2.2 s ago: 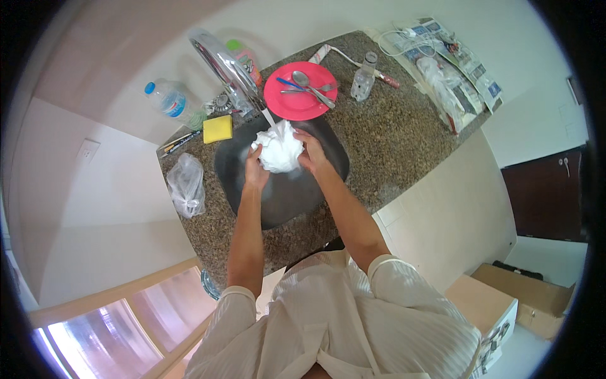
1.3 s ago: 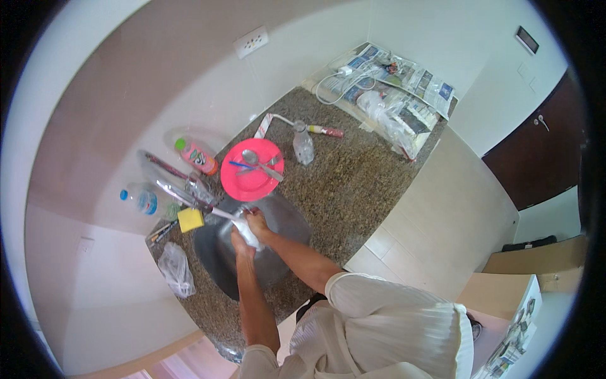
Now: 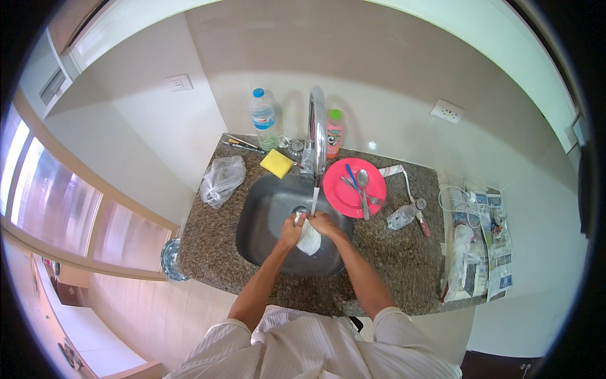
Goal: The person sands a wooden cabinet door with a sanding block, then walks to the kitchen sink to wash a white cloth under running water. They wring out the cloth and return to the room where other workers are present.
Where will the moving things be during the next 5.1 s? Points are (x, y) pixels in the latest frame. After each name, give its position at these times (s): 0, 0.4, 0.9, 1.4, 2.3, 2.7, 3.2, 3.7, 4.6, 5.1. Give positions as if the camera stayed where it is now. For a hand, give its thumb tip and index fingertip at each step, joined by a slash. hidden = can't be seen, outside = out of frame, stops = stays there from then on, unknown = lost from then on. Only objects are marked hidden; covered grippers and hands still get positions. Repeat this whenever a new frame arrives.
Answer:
white cloth: (308, 237) (290, 216) (305, 224) (307, 219) (322, 222) (278, 216) (291, 217) (288, 223) (302, 213) (298, 223)
left hand: (304, 214)/(302, 216) (281, 206)/(284, 206) (284, 206)/(296, 205) (304, 209)/(313, 209) (320, 213)/(312, 208) (277, 195)/(280, 199) (284, 225)/(276, 193) (294, 224)/(297, 225) (301, 223)/(303, 213) (309, 224)/(304, 227)
right hand: (310, 214)/(312, 215) (314, 182)/(313, 181) (316, 208)/(313, 205) (302, 211)/(305, 209) (293, 166)/(296, 159) (299, 190)/(302, 180) (302, 212)/(300, 203) (309, 219)/(297, 203) (309, 221)/(305, 210) (312, 215)/(305, 204)

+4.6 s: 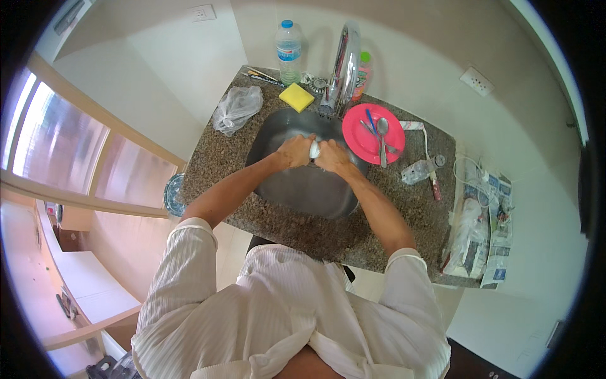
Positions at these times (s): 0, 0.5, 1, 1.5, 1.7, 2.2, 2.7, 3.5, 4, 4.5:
left hand: (312, 159)/(315, 149) (321, 159)/(315, 163) (301, 153)/(311, 141) (311, 161)/(305, 157) (321, 152)/(316, 151) (333, 159)/(332, 160) (325, 151)/(323, 141) (317, 143)/(325, 146) (319, 159)/(319, 146) (311, 149)/(326, 148)
right hand: (320, 159)/(318, 147) (325, 152)/(319, 139) (311, 161)/(312, 154) (318, 92)/(320, 91) (319, 96)/(318, 93) (340, 152)/(324, 136) (329, 146)/(330, 142) (333, 146)/(338, 131) (337, 138)/(338, 129) (337, 138)/(337, 130)

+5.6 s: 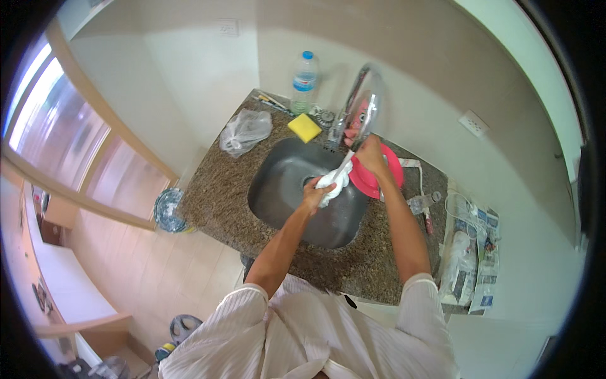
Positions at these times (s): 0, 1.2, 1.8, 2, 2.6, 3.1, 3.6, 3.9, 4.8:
white cloth: (333, 182) (328, 194) (326, 200) (321, 196) (327, 206) (318, 212) (322, 212) (314, 202) (329, 206)
left hand: (334, 185)/(328, 179) (319, 202)/(320, 195) (317, 203)/(318, 194) (316, 203)/(316, 196) (321, 214)/(324, 202) (328, 206)/(328, 213) (316, 219)/(320, 204) (318, 206)/(318, 198) (320, 203)/(326, 196)
right hand: (346, 143)/(346, 138) (331, 200)/(323, 182) (323, 206)/(319, 193) (323, 207)/(319, 184) (326, 212)/(324, 202) (328, 205)/(324, 190) (322, 218)/(321, 213) (326, 207)/(323, 189) (328, 212)/(325, 209)

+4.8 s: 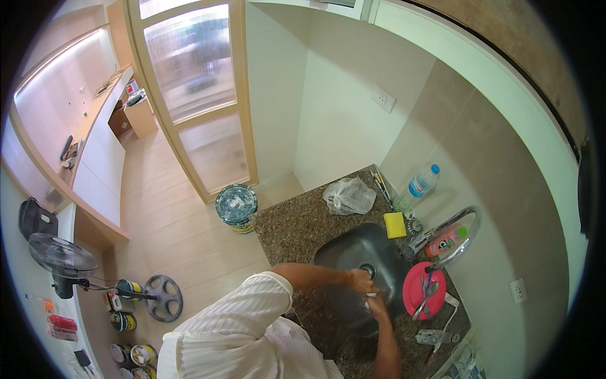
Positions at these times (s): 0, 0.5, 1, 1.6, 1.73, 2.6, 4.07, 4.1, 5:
white cloth: (370, 297) (376, 284) (378, 287) (259, 163) (226, 142) (126, 141) (145, 81) (147, 78) (184, 47)
left hand: (366, 290)/(374, 287) (367, 284)/(378, 276) (377, 293)/(372, 288) (256, 180)/(259, 155) (224, 157)/(226, 138) (111, 154)/(115, 155) (144, 80)/(144, 82) (146, 78)/(146, 79) (159, 60)/(158, 61)
right hand: (365, 300)/(365, 297) (368, 296)/(385, 284) (371, 291)/(379, 284) (314, 220)/(327, 213) (246, 157)/(248, 157) (127, 139)/(126, 140) (161, 82)/(162, 83) (162, 81)/(164, 82) (184, 46)/(185, 47)

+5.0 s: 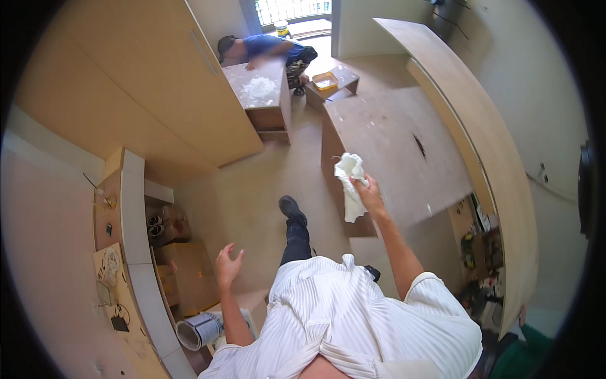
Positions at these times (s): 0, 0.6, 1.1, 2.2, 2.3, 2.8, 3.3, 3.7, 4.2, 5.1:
white cloth: (350, 184) (300, 115) (305, 86) (282, 90) (283, 93) (294, 94) (295, 87) (296, 90) (287, 132) (334, 198)
left hand: (244, 251)/(234, 243) (217, 156)/(214, 151) (243, 173)/(240, 180) (261, 171)/(255, 179) (260, 169)/(254, 176) (258, 159)/(250, 163) (248, 153)/(242, 156) (230, 157)/(228, 160) (217, 154)/(218, 151) (333, 184)/(335, 185)
right hand: (353, 181)/(353, 176) (301, 110)/(303, 112) (301, 82)/(303, 85) (282, 88)/(284, 91) (283, 90)/(285, 93) (290, 92)/(292, 93) (290, 84)/(293, 86) (295, 84)/(298, 88) (291, 121)/(293, 131) (342, 196)/(343, 195)

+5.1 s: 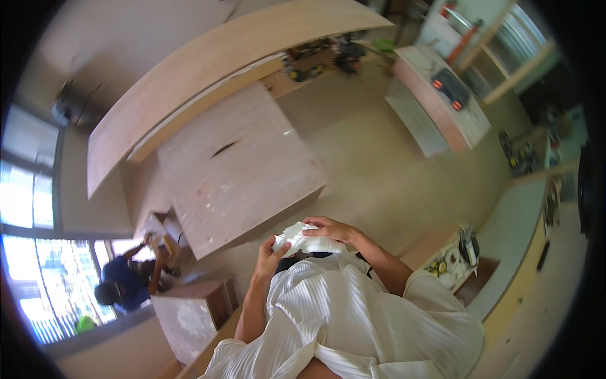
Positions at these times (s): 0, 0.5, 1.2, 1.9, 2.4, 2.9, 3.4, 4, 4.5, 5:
white cloth: (305, 240) (352, 240) (436, 351) hidden hidden hidden hidden hidden hidden hidden
left hand: (290, 243)/(288, 239) (325, 225)/(327, 218) (370, 232)/(371, 225) (377, 212)/(377, 198) (366, 184)/(362, 177) (463, 86)/(464, 81) (497, 111)/(496, 106) (516, 102)/(516, 98) (511, 93)/(512, 90) (513, 113)/(509, 110)
right hand: (304, 234)/(300, 231) (360, 248)/(359, 241) (439, 355)/(437, 357) (474, 361)/(473, 359) (441, 241)/(442, 236) (471, 212)/(472, 209) (502, 196)/(501, 196) (514, 177)/(513, 178) (515, 148)/(513, 148) (507, 117)/(506, 117)

